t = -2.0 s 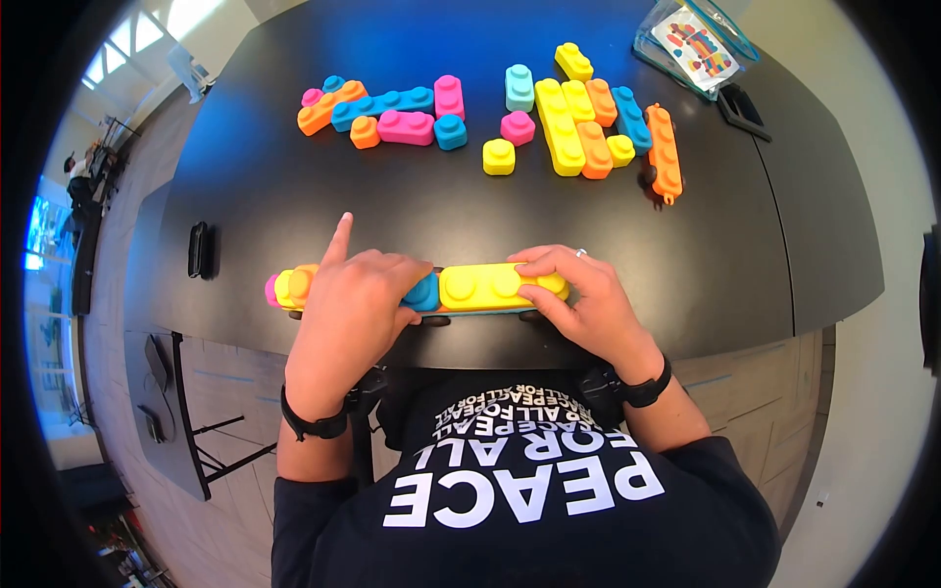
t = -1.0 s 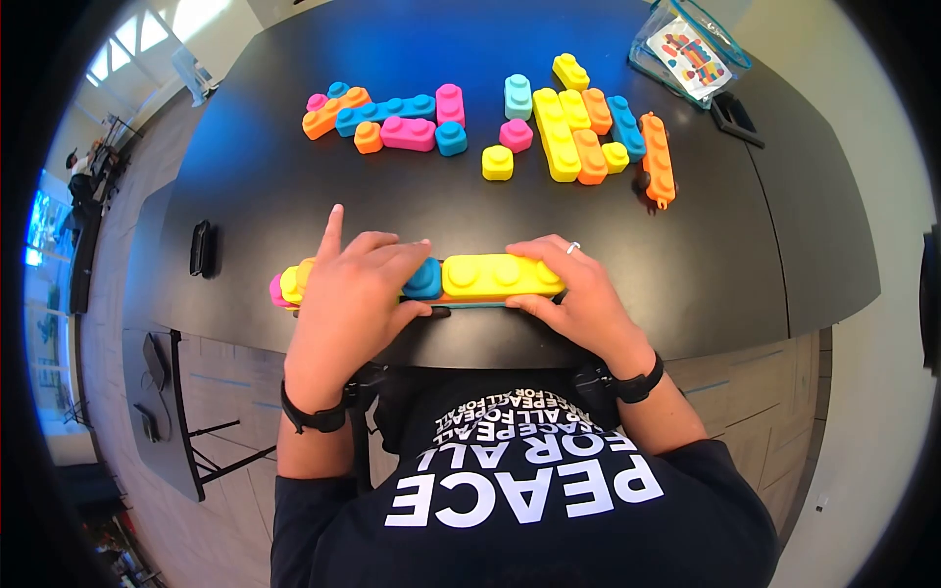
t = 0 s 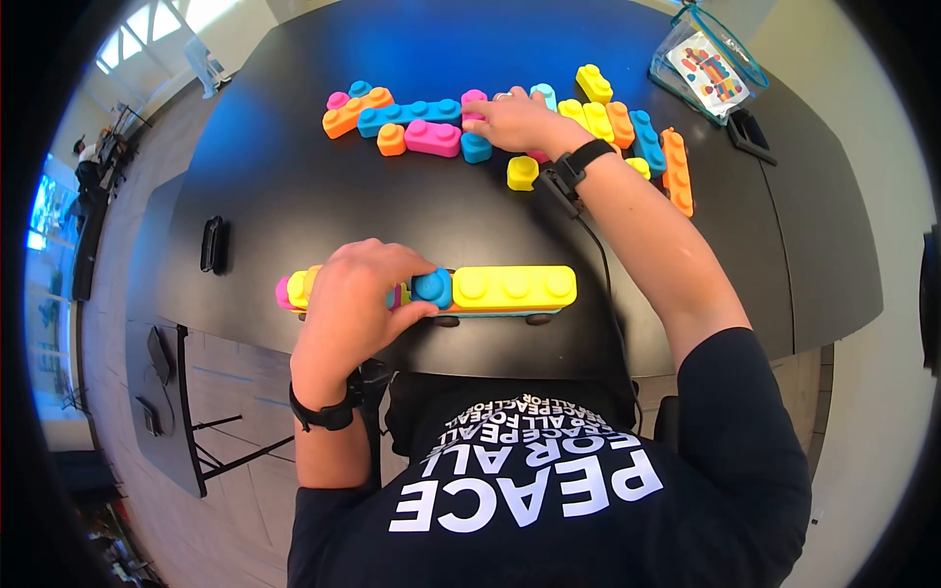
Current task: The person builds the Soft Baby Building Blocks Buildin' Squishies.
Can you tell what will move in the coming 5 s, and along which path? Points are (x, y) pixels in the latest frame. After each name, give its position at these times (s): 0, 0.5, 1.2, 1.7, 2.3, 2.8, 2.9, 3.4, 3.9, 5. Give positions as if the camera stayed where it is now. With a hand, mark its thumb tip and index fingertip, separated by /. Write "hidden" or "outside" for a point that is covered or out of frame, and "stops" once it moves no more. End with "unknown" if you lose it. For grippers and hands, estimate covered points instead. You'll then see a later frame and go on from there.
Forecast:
multicolored block train: (432, 291) (428, 292) (427, 311) (444, 310) (438, 311) (437, 311) (439, 309) (444, 309) (455, 308) (456, 308)
pink two-stud block: (473, 107) (458, 155) (443, 283) (443, 282) (445, 279) (444, 282) (445, 282) stops
pink two-stud block: (432, 138) (432, 138) (432, 138) (432, 138) (432, 138) (439, 129) (457, 122) (545, 258) (540, 266) (542, 271)
left hand: (428, 311)/(426, 271) (428, 305)/(426, 228) (434, 321)/(424, 247) (432, 308)/(423, 258) (424, 311)/(425, 263) (422, 311)/(424, 264) (422, 310)/(424, 264) (427, 310)/(431, 260) (452, 318)/(431, 258) (440, 312)/(431, 260)
right hand: (474, 131)/(465, 106) (494, 181)/(487, 134) (468, 314)/(447, 264) (466, 310)/(463, 267) (475, 175)/(455, 133) (465, 131)/(454, 123) (486, 128)/(477, 115) (576, 270)/(576, 237) (546, 284)/(545, 258) (537, 291)/(527, 252)

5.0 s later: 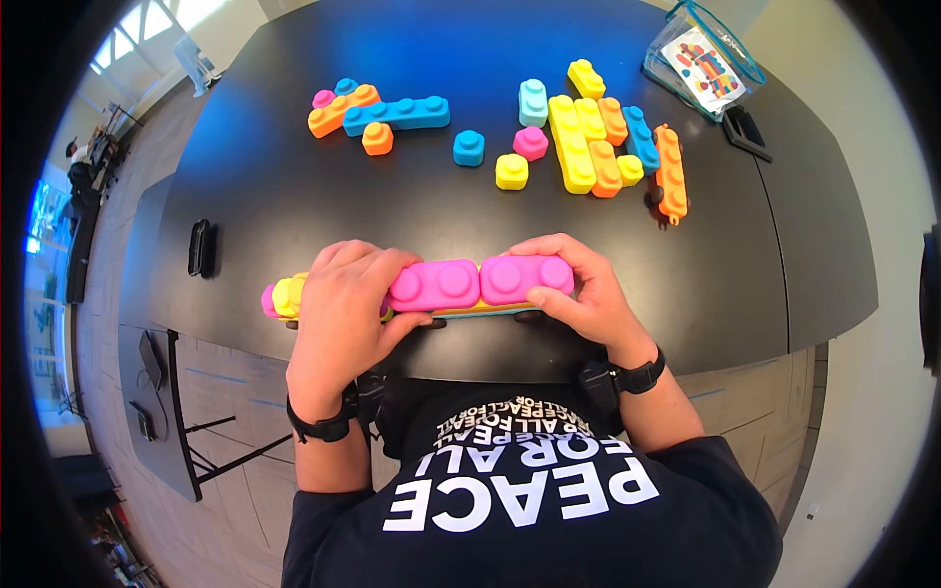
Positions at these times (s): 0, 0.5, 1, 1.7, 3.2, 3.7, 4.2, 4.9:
pink two-stud block: (435, 285) (431, 284) (424, 286) (427, 286) (443, 307) stops
pink two-stud block: (526, 278) (521, 277) (525, 303) stops
long blue four-stud block: (397, 113) (397, 113) (393, 114) (450, 87) (482, 277) (483, 276) (490, 276) (493, 277)
left hand: (423, 318)/(413, 265) (417, 316)/(408, 266) (410, 316)/(404, 266) (411, 317)/(405, 253) (411, 327)/(413, 268) (394, 303)/(407, 270) (397, 324)/(418, 268) (353, 144)/(381, 120)
right hand: (523, 295)/(513, 255) (523, 291)/(508, 246) (437, 144)/(431, 121) (531, 112)/(547, 73) (550, 317)/(561, 263) (554, 302)/(563, 265) (558, 297)/(569, 264) (562, 297)/(573, 267)

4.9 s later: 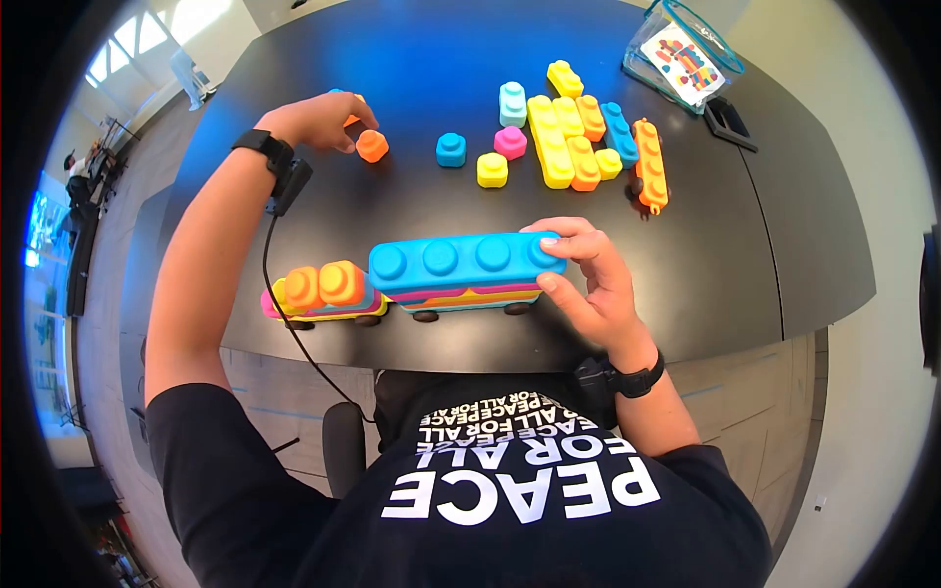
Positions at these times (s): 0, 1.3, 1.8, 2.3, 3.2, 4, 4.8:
multicolored block train: (412, 298) (410, 300) (353, 303) (286, 307) (307, 300) (427, 298) (420, 278)
pink two-stud block: (504, 288) (504, 288) (504, 288) (489, 289) (458, 292) (436, 285) (436, 262)
long blue four-stud block: (466, 260) (463, 259) (454, 258) (442, 256) (452, 264) (398, 269) (407, 241)
small orange one-stud block: (372, 146) (384, 261) (375, 257) (326, 254) (300, 264) (266, 262) (273, 241)
orange wheeled base: (650, 166) (650, 166) (650, 166) (650, 166) (651, 175) (533, 302) (523, 270)
left hand: (342, 150)/(368, 126) (371, 281)/(387, 234) (368, 277)/(378, 234) (446, 323)/(471, 249) (443, 292)/(439, 247) (409, 301)/(408, 245) (408, 270)/(411, 218)

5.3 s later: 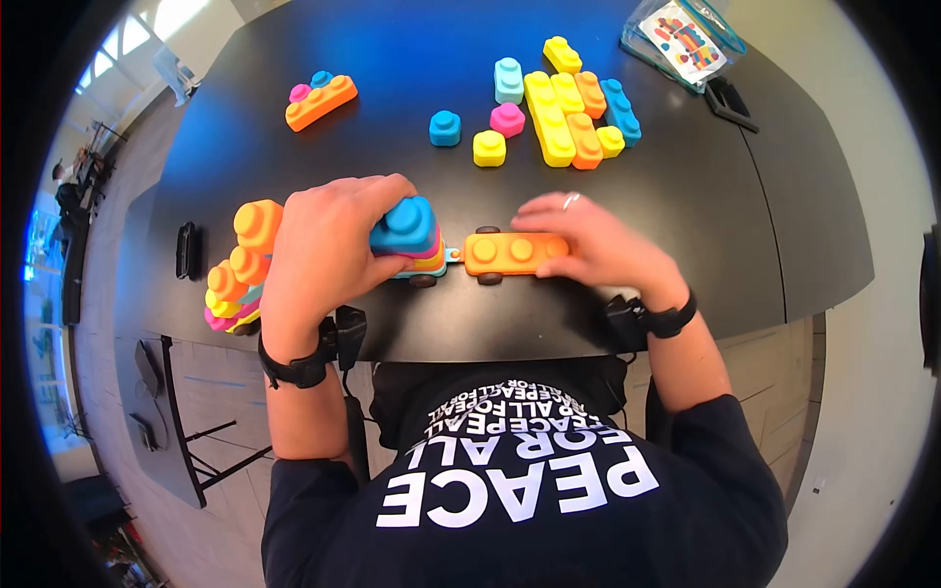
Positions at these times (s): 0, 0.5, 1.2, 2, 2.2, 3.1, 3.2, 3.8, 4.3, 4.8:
multicolored block train: (416, 263) (274, 276) (327, 267) stops
pink two-stud block: (432, 247) (425, 250) (393, 258) stops
long blue four-stud block: (401, 226) (401, 227) (332, 230) stops
orange wheeled base: (529, 254) (527, 254) (547, 268) (544, 268) (543, 267) (542, 273) (541, 273) (535, 275) (535, 274) (472, 246)
blue three-stud block: (620, 110) (617, 99) (564, 243) (559, 241) (559, 244) stops
small yellow one-stud block: (609, 141) (609, 141) (609, 141) (609, 141) (609, 141) (609, 141) (609, 141) (616, 148) (620, 174) (560, 259)
left hand: (401, 256)/(403, 205) (425, 272)/(399, 206) (514, 283)/(535, 226) (502, 275)/(529, 224) (503, 274)/(530, 225) (499, 283)/(526, 232) (499, 291)/(527, 228) (477, 347)/(490, 280) (482, 341)/(494, 279) (543, 293)/(564, 221)
right hand: (542, 258)/(518, 218) (617, 121)/(620, 115) (580, 272)/(574, 232) (591, 270)/(579, 218) (589, 274)/(577, 223) (586, 275)/(576, 232) (590, 273)/(577, 229) (623, 160)/(608, 131) (637, 183)/(622, 154) (563, 286)/(578, 241)

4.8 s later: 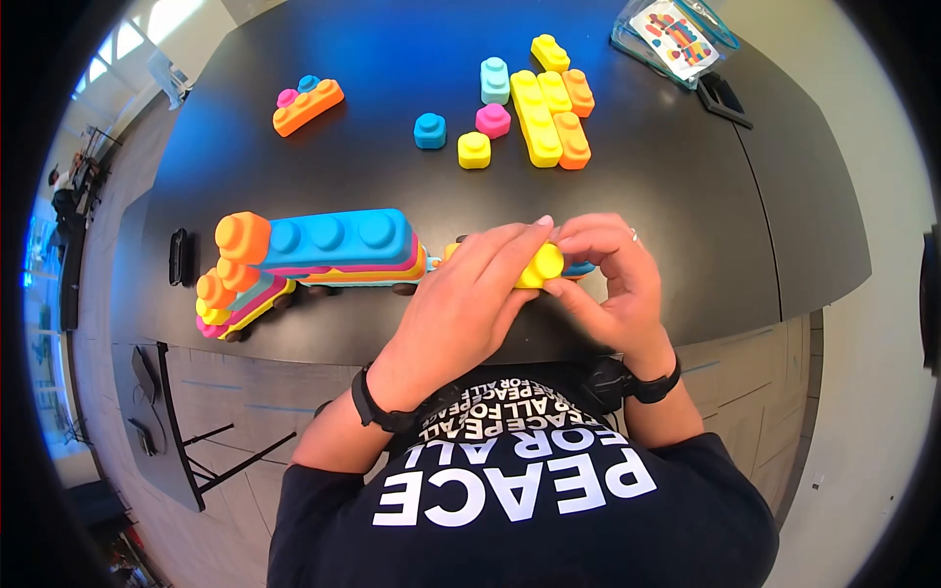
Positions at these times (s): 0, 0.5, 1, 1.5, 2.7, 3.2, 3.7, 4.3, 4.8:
orange wheeled base: (451, 253) (521, 279) (517, 276) (519, 275) (511, 280) stops
blue three-stud block: (576, 269) (541, 255) stops
small yellow one-stud block: (541, 265) (478, 267) (464, 259) (473, 254) (465, 257) (468, 258) (467, 258) stops
orange two-stud block: (570, 140) (570, 140) (570, 140) (570, 140) (570, 140) (570, 140) (568, 137) (580, 189) (553, 220)
orange two-stud block: (578, 93) (578, 93) (578, 93) (578, 93) (578, 93) (575, 88) (585, 117) (600, 160) (600, 163)
left hand: (526, 299)/(544, 226) (461, 297)/(466, 242) (442, 290)/(431, 246) (460, 277)/(456, 232) (451, 282)/(447, 241) (454, 284)/(447, 243) (463, 293)/(450, 235) (484, 309)/(473, 244) (481, 304)/(478, 278)
right hand: (545, 292)/(559, 246) (549, 276)/(548, 238) (545, 274)/(544, 238) (548, 275)/(546, 238) (547, 259)/(537, 217) (564, 112)/(571, 86) (566, 145)/(592, 135) (607, 193)/(617, 183) (596, 231)/(587, 201)

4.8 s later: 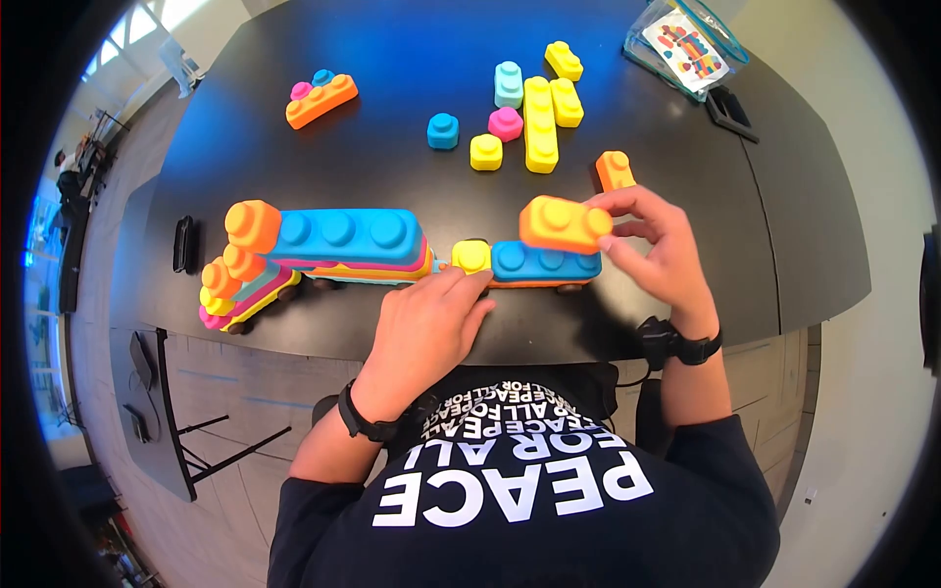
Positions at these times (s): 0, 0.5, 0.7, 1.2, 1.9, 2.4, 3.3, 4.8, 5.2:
blue three-stud block: (547, 263) (557, 257) (551, 258) (537, 266) (530, 275) stops
small yellow one-stud block: (470, 256) (477, 274) (477, 274) hidden hidden hidden hidden hidden hidden
orange two-stud block: (565, 225) (502, 243) (500, 243) (494, 245) (494, 253) (493, 253) (491, 253) (473, 250) (479, 250)
orange two-stud block: (615, 172) (615, 172) (615, 172) (615, 172) (615, 172) (593, 188) (560, 252) stops
yellow two-stud block: (566, 101) (566, 101) (566, 101) (566, 101) (566, 101) (566, 101) (566, 101) (564, 101) (580, 115)
left hand: (488, 304)/(486, 279) (472, 294)/(482, 245) (474, 290)/(477, 243) (463, 285)/(473, 237) (475, 294)/(478, 255) (477, 294)/(478, 255) (477, 292)/(478, 253) stops
right hand: (604, 238)/(597, 208) (533, 260)/(521, 219) (526, 270)/(512, 211) (522, 289)/(503, 224) (558, 244)/(557, 178) (610, 208)/(599, 166) (560, 295)/(532, 231) (562, 113)/(564, 97) (598, 134)/(591, 106)

